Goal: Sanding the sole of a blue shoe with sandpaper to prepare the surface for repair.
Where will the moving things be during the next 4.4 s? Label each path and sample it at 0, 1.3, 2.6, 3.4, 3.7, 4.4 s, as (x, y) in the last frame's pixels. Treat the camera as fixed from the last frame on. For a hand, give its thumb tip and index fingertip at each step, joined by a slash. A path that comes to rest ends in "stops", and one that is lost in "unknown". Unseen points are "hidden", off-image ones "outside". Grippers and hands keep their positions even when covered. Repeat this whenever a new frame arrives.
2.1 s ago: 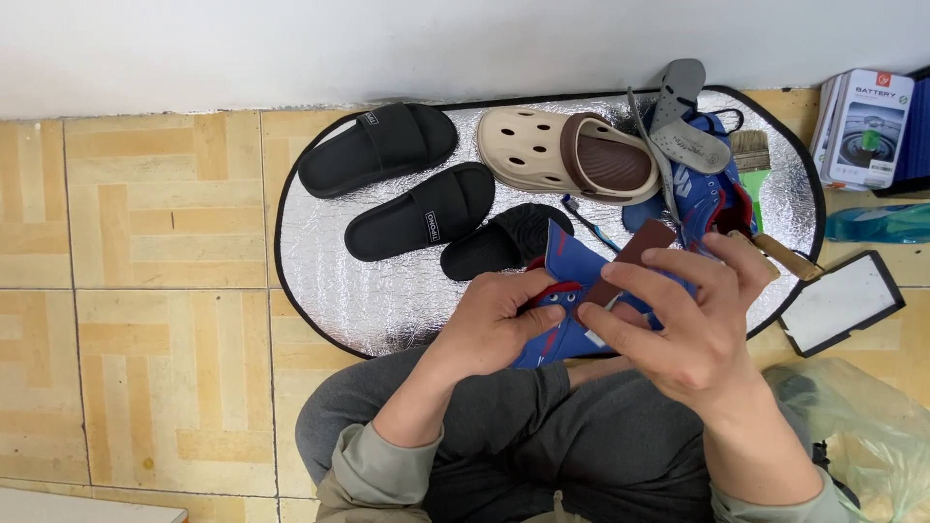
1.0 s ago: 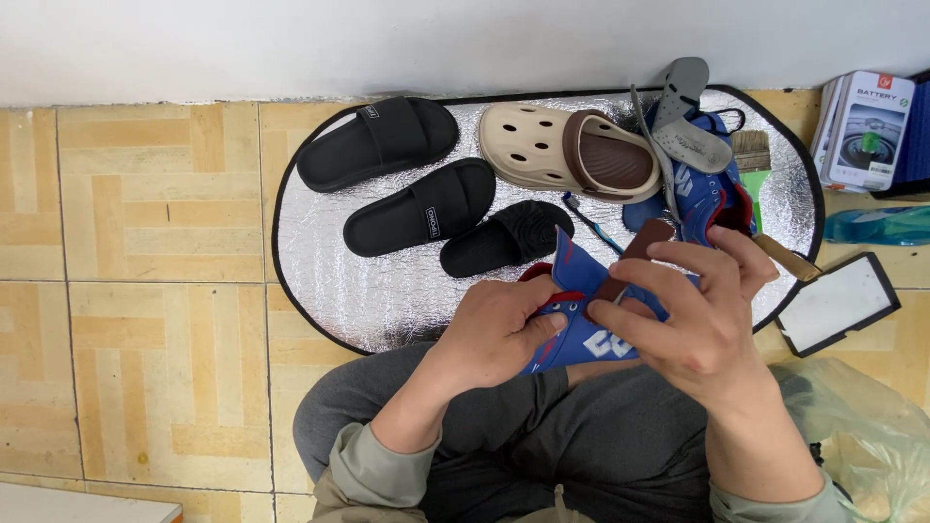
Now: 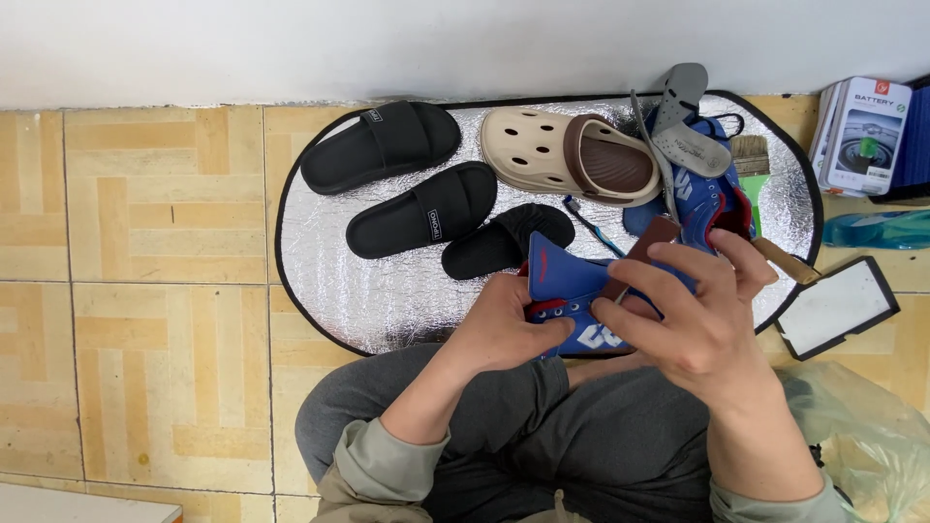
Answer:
blue sports shoe: (581, 298) (584, 295) (568, 287) (565, 282) stops
brown sandpaper strip: (641, 254) (661, 244) (622, 252) (624, 249) (632, 250) (671, 229)
left hand: (562, 325)/(567, 322) (555, 323)/(567, 308) (577, 318)/(569, 277) stops
right hand: (620, 294)/(606, 293) (628, 296)/(621, 286) (600, 287)/(585, 290) (605, 282)/(588, 286) (613, 281)/(593, 283) (625, 256)/(610, 266)

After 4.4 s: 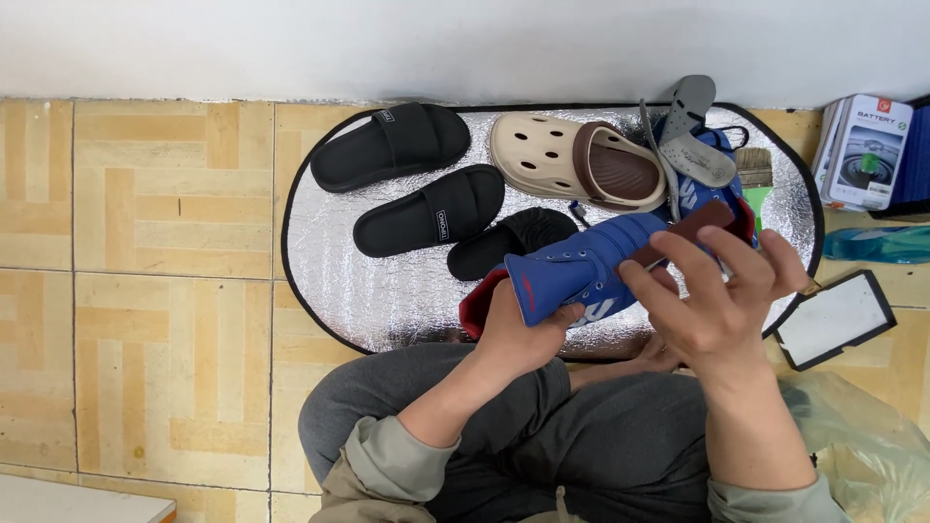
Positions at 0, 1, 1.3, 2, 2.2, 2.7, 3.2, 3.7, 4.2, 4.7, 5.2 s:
blue sports shoe: (578, 276) (567, 269) (567, 269) (562, 266) (563, 263) (557, 270) (556, 273) (548, 284) (548, 305) (560, 317) (596, 307)
brown sandpaper strip: (683, 232) (614, 276) (606, 282) (616, 256) (621, 269) (651, 242) (593, 299) (644, 267) (609, 299) (697, 234) (642, 302)
left hand: (575, 314)/(578, 284) (553, 285)/(541, 256) (550, 287)/(544, 256) (548, 287)/(549, 266) (546, 287)/(550, 273) (532, 277)/(536, 261) (533, 273)/(521, 251) (517, 268)/(514, 261) (519, 276)/(523, 275) (521, 282)/(532, 288) (550, 268)/(529, 239)
right hand: (636, 259)/(622, 267) (597, 302)/(573, 311) (587, 307)/(566, 317) (586, 310)/(576, 306) (587, 299)/(578, 308) (612, 283)/(593, 295) (561, 363)/(557, 342) (610, 300)/(589, 308) (590, 343)/(570, 350) (691, 243)/(681, 242) (650, 307)/(646, 295)

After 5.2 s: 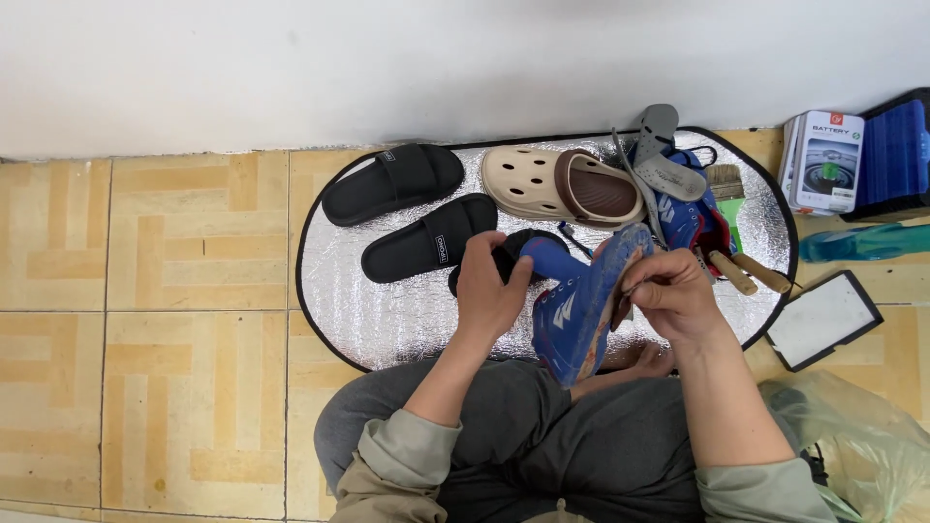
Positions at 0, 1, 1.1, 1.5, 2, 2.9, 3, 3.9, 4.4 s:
blue sports shoe: (584, 305) (580, 300) (577, 301) (567, 296) (570, 306) (576, 304) (569, 307) (566, 311) (562, 305)
brown sandpaper strip: (625, 298) (616, 290) (605, 290) (628, 282) (659, 261) (668, 256) (625, 286) (629, 264) (592, 303)
left hand: (540, 271)/(521, 247) (592, 329)/(576, 271) (586, 330)/(580, 273) (581, 323)/(581, 278) (568, 323)/(581, 285) (575, 325)/(584, 288) (573, 327)/(581, 285) (552, 344)/(571, 294) (555, 341)/(569, 289)
right hand: (632, 301)/(629, 291) (636, 280)/(616, 276) (625, 278)/(605, 276) (612, 287)/(593, 298) (624, 277)/(622, 277) (628, 273)/(625, 277) (602, 290)/(606, 305) (616, 291)/(583, 307) (589, 321)/(561, 342)

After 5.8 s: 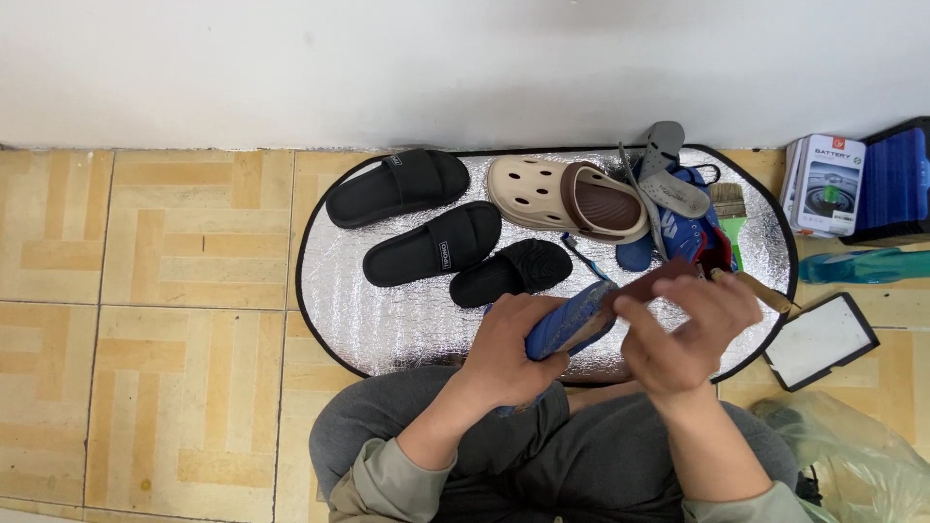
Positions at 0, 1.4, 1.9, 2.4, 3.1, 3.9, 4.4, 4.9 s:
blue sports shoe: (568, 323) (574, 333) (573, 332) (577, 336) (555, 326) (518, 355) (491, 357) (496, 363)
brown sandpaper strip: (651, 285) (657, 297) (645, 320) (677, 296) (667, 272) (602, 308) (616, 311) (619, 296)
left hand: (561, 359)/(573, 306) (567, 353)/(589, 312) (564, 341)/(586, 306) (565, 338)/(599, 314) (567, 342)/(563, 309) (524, 299)/(532, 267) (511, 307)/(524, 261) (518, 318)/(529, 268)
right hand: (632, 307)/(612, 306) (638, 317)/(634, 314) (643, 321)/(632, 329) (672, 297)/(646, 308) (681, 271)/(661, 281) (582, 342)/(568, 352) (576, 335)/(569, 345) (581, 337)/(566, 344)

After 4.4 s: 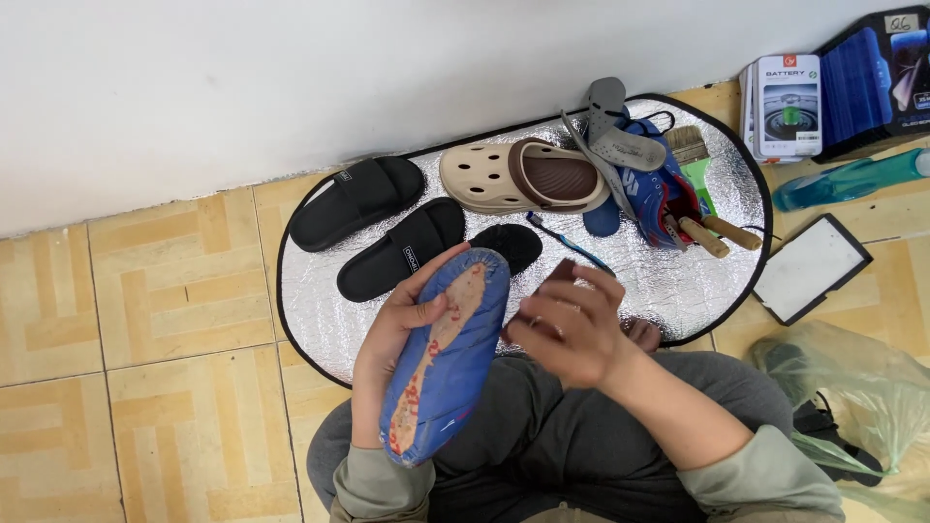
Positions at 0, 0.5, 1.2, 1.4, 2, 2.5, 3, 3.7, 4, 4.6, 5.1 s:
blue sports shoe: (445, 353) (453, 358) (467, 363) (463, 366) (486, 350) (484, 355) (498, 341) (501, 328) (503, 325) (512, 331) (509, 332)
brown sandpaper strip: (552, 285) (550, 269) (548, 265) (538, 290) (552, 286) (527, 308) (569, 264) (564, 298) (566, 300) (586, 309) (586, 276)
left hand: (451, 300)/(465, 250) (464, 309)/(473, 256) (481, 331)/(489, 270) (482, 333)/(489, 270) (516, 356)/(510, 287) (519, 352)/(514, 284) (524, 352)/(515, 284) (531, 347)/(517, 286) (528, 343)/(523, 291) (526, 345)/(522, 300) (524, 342)/(519, 312)
right hand: (517, 316)/(512, 327) (516, 319)/(510, 327) (531, 297)/(521, 301) (516, 329)/(512, 341) (537, 306)/(515, 325) (519, 331)/(500, 349) (542, 302)/(527, 306) (556, 308)/(533, 330) (540, 310)/(533, 323) (554, 315)/(548, 326) (583, 275)/(571, 287)

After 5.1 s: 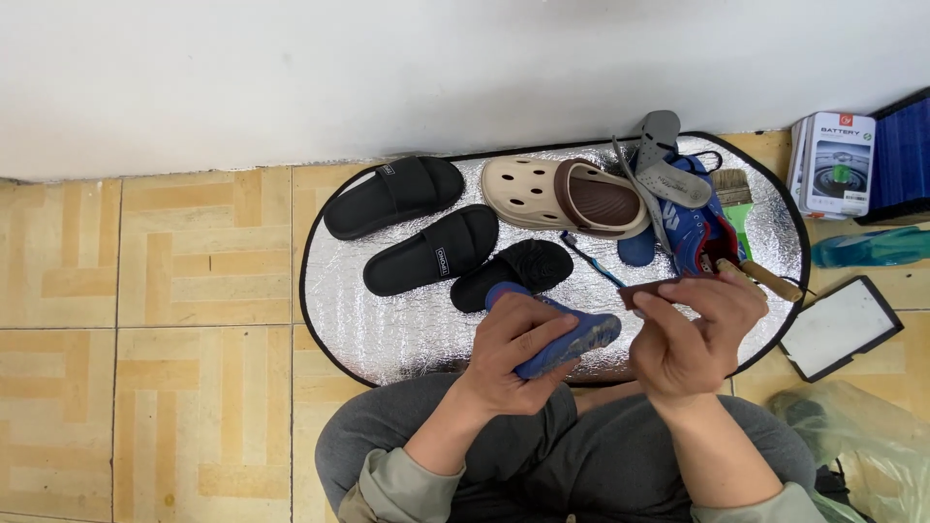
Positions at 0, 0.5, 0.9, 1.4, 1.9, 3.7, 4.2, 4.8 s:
blue sports shoe: (564, 340) (560, 326) (556, 328) (561, 329) (559, 332) hidden hidden (465, 402)
brown sandpaper strip: (647, 295) (616, 335) (625, 320) (619, 342) (619, 334) (629, 342) hidden hidden
left hand: (575, 352)/(579, 321) (578, 334)/(583, 301) (571, 336)/(584, 307) (570, 352)/(577, 316) (569, 344)/(587, 316) unknown
right hand: (644, 293)/(630, 303) (604, 363)/(572, 363) (597, 344)/(571, 349) (581, 358)/(573, 362) (600, 377)/(566, 357) (601, 395)/(603, 415) (607, 359)/(596, 356) (591, 383)/(587, 400)

